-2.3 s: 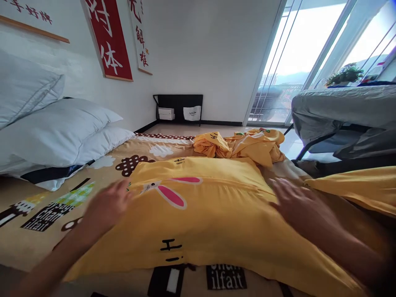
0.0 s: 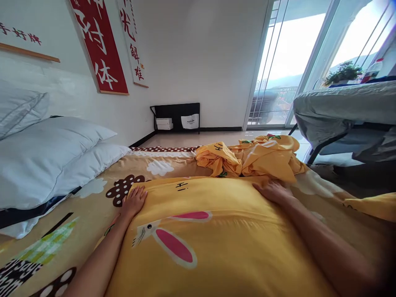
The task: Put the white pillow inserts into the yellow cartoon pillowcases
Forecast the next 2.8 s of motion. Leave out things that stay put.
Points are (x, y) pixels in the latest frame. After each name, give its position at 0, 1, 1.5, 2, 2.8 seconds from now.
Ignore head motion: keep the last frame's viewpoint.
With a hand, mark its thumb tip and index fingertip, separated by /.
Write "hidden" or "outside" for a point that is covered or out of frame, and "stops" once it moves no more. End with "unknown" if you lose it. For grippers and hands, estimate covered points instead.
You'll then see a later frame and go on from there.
right hand: (251, 181)/(254, 182) (260, 189)/(263, 188) (262, 188)/(265, 182) (228, 199)/(224, 188) (259, 211)/(256, 197)

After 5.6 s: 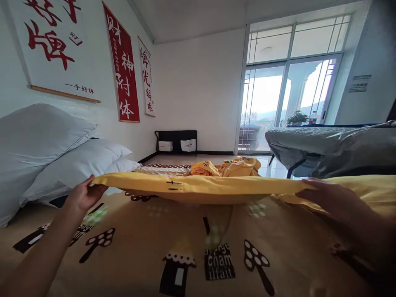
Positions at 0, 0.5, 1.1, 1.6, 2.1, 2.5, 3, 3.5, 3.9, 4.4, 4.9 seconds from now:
yellow rabbit-print pillow: (198, 188) (200, 196) (204, 208) (198, 217) stops

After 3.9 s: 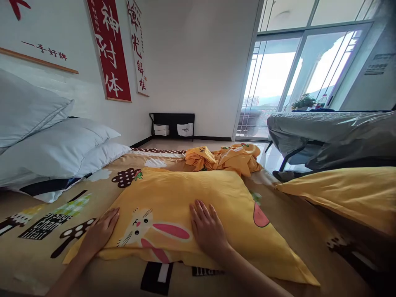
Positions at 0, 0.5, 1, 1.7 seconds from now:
left hand: (116, 219)/(119, 210) (107, 258)/(117, 237) (141, 255)/(153, 245) unknown
right hand: (192, 220)/(191, 205) (190, 227)/(188, 216) (184, 252)/(186, 253) (190, 270)/(190, 272)

